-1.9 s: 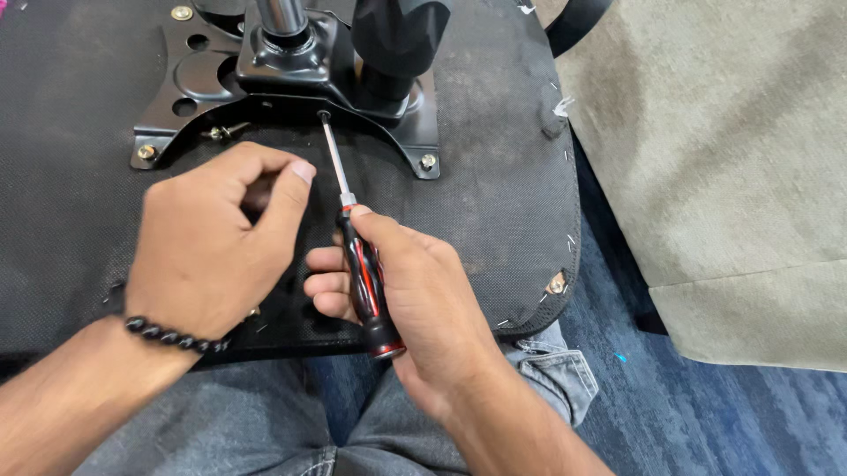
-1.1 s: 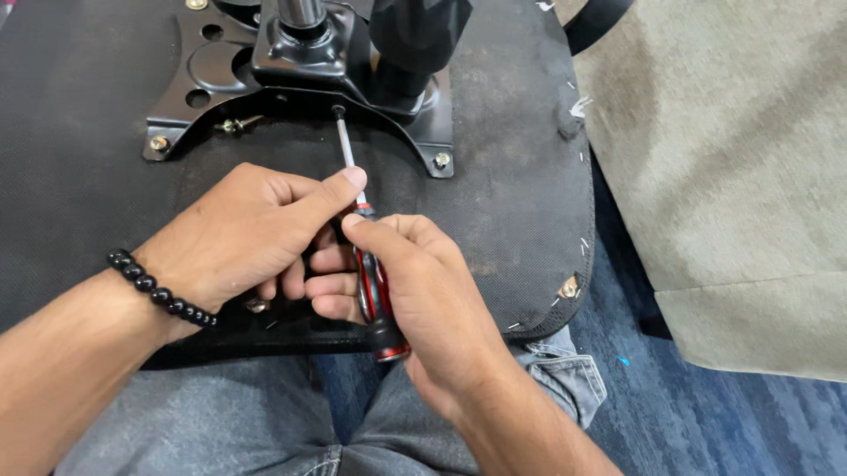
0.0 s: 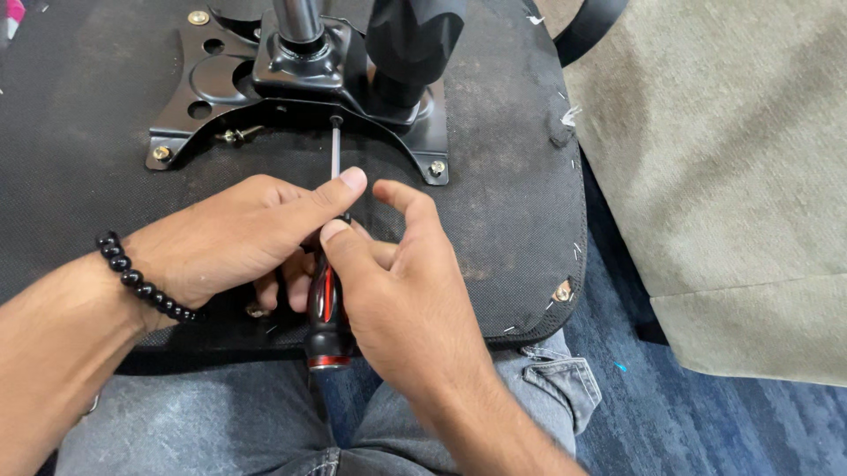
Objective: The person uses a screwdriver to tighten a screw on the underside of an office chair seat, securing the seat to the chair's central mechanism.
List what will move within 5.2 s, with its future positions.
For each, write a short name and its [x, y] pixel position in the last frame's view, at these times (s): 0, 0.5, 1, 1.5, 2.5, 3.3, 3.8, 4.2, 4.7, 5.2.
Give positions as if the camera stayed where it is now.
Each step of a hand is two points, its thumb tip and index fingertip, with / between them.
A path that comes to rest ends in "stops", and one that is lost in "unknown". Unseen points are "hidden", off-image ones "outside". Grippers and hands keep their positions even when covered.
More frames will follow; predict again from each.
black and red screwdriver: [331, 262] [318, 256] [324, 261] [325, 259] [347, 255] [345, 252] [340, 252] [340, 258] [365, 245] [353, 259]
left hand: [361, 182]/[351, 264] [343, 171]/[339, 241] [345, 178]/[343, 244] [346, 174]/[344, 242] [362, 200]/[337, 251] [355, 204]/[337, 242] [352, 199]/[335, 244] [353, 193]/[332, 242] [345, 185]/[338, 256] [360, 200]/[349, 257]
right hand: [338, 232]/[376, 200] [381, 229]/[396, 184] [384, 222]/[388, 191] [397, 223]/[436, 175] [395, 267]/[401, 263] [436, 224]/[435, 229] [403, 204]/[389, 213] [337, 242]/[380, 207] [356, 233]/[380, 174] [347, 229]/[383, 217]

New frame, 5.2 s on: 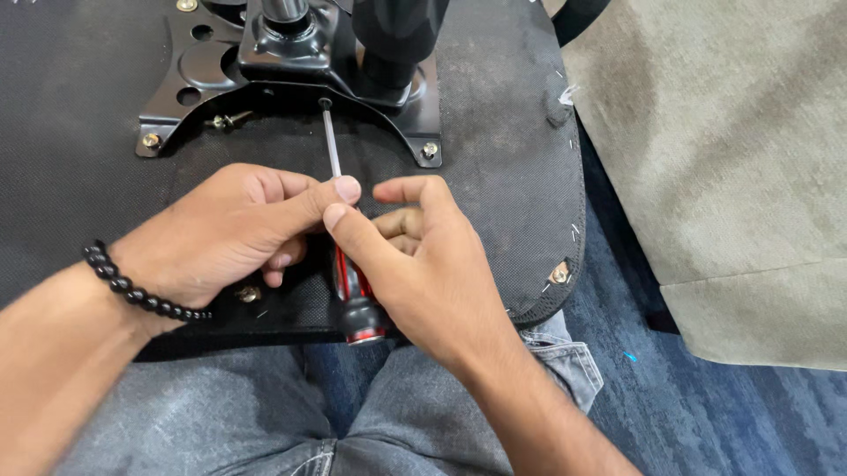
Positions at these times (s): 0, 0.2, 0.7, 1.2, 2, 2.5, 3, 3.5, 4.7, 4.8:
black and red screwdriver: [347, 245] [341, 242] [338, 242] [346, 242] [353, 235] [347, 234] [341, 235] [330, 231] [339, 221] [328, 225]
left hand: [353, 184]/[343, 243] [353, 176]/[325, 241] [349, 195]/[335, 260] [366, 201]/[339, 252] [360, 183]/[346, 235] [370, 182]/[340, 252] [366, 170]/[326, 250] [366, 166]/[322, 246] [261, 113]/[341, 177] [244, 100]/[334, 168]
right hand: [338, 212]/[377, 202] [327, 222]/[376, 280] [336, 230]/[334, 295] [311, 249]/[368, 270] [354, 222]/[353, 267] [336, 228]/[344, 271] [320, 231]/[338, 281] [316, 223]/[320, 282] [363, 174]/[323, 240] [336, 190]/[305, 243]

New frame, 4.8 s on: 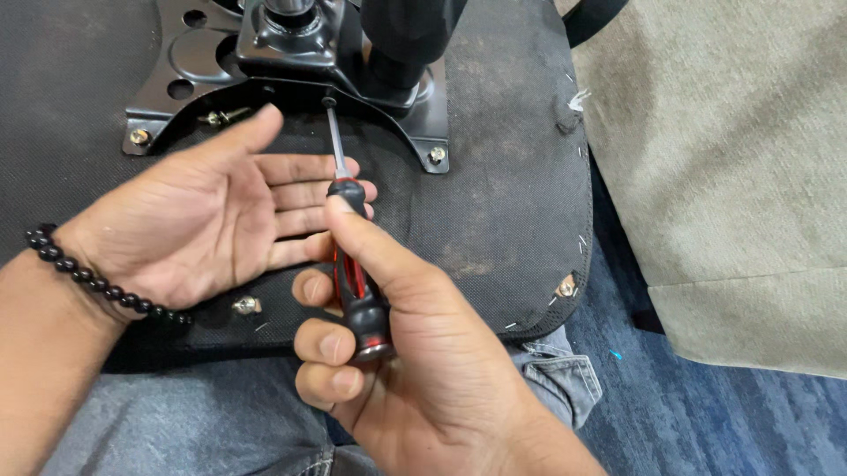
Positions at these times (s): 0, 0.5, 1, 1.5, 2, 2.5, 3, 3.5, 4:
black and red screwdriver: [352, 241] [354, 243] [355, 252] [371, 243] [359, 246] [345, 245] [332, 247] stops
left hand: [261, 104]/[351, 176] [319, 210]/[352, 259] [340, 208]/[366, 264] [336, 196]/[361, 250] [340, 201]/[357, 262] [341, 193]/[355, 254] [343, 185]/[360, 242] [351, 179]/[358, 243] [348, 187]/[353, 248]
right hand: [360, 203]/[328, 259] [379, 192]/[334, 260] [354, 222]/[333, 274] [398, 228]/[341, 270] [362, 233]/[344, 268] [356, 224]/[321, 288] [337, 230]/[294, 297] [340, 227]/[319, 286] [349, 237]/[315, 275]

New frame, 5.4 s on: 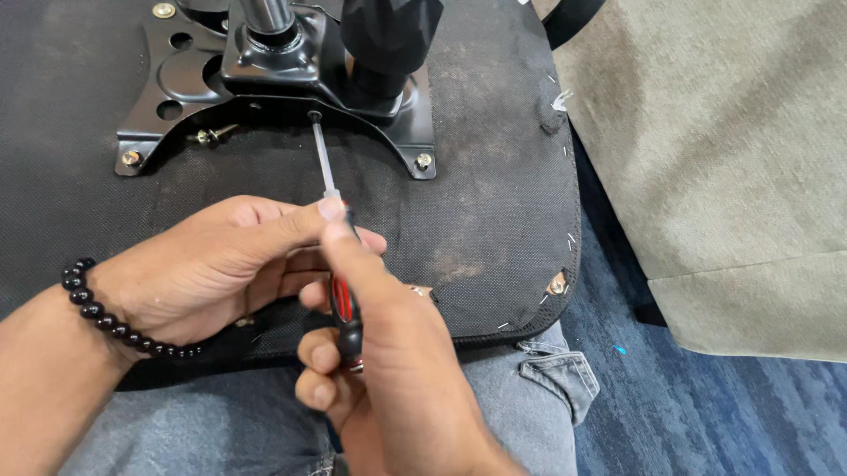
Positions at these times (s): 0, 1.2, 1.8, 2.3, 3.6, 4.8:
left hand: [319, 204]/[359, 262] [330, 174]/[356, 263] [344, 191]/[356, 270] [345, 196]/[357, 266] [346, 167]/[321, 237] [318, 133]/[307, 198]
right hand: [358, 229]/[320, 272] [363, 229]/[297, 260] [369, 236]/[319, 284] [367, 239]/[321, 285] [351, 245]/[330, 284] [311, 235]/[304, 289]

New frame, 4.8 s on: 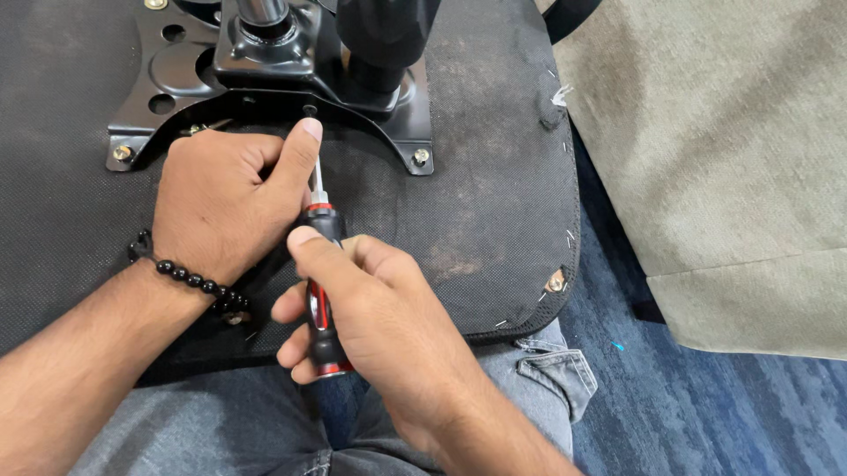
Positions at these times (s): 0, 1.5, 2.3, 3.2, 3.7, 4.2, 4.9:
black and red screwdriver: [324, 251] [312, 257] [336, 248] [355, 243] [348, 248] [346, 247] [337, 248]
left hand: [316, 128]/[306, 194] [326, 129]/[310, 175] [324, 126]/[310, 184] stops
right hand: [309, 232]/[302, 287] [320, 232]/[271, 277] [356, 232]/[304, 272] [358, 221]/[331, 269] [337, 229]/[327, 274] [345, 237]/[329, 275] [309, 245]/[304, 287]

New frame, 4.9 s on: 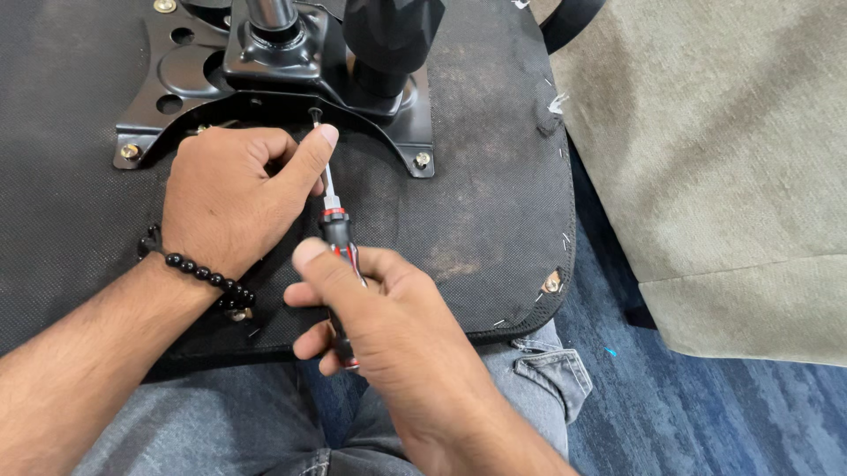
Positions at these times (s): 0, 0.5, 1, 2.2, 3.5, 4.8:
black and red screwdriver: [340, 249] [348, 249] [341, 254] [337, 249] [354, 250] [358, 251]
left hand: [328, 138]/[310, 185] [329, 134]/[329, 200] [350, 162]/[334, 229] [339, 147]/[329, 231] [368, 168]/[345, 247] [370, 183]/[344, 251]
right hand: [314, 244]/[307, 286] [379, 228]/[310, 267] [317, 258]/[329, 281] [345, 228]/[310, 270] [380, 242]/[309, 286] [361, 239]/[335, 266]

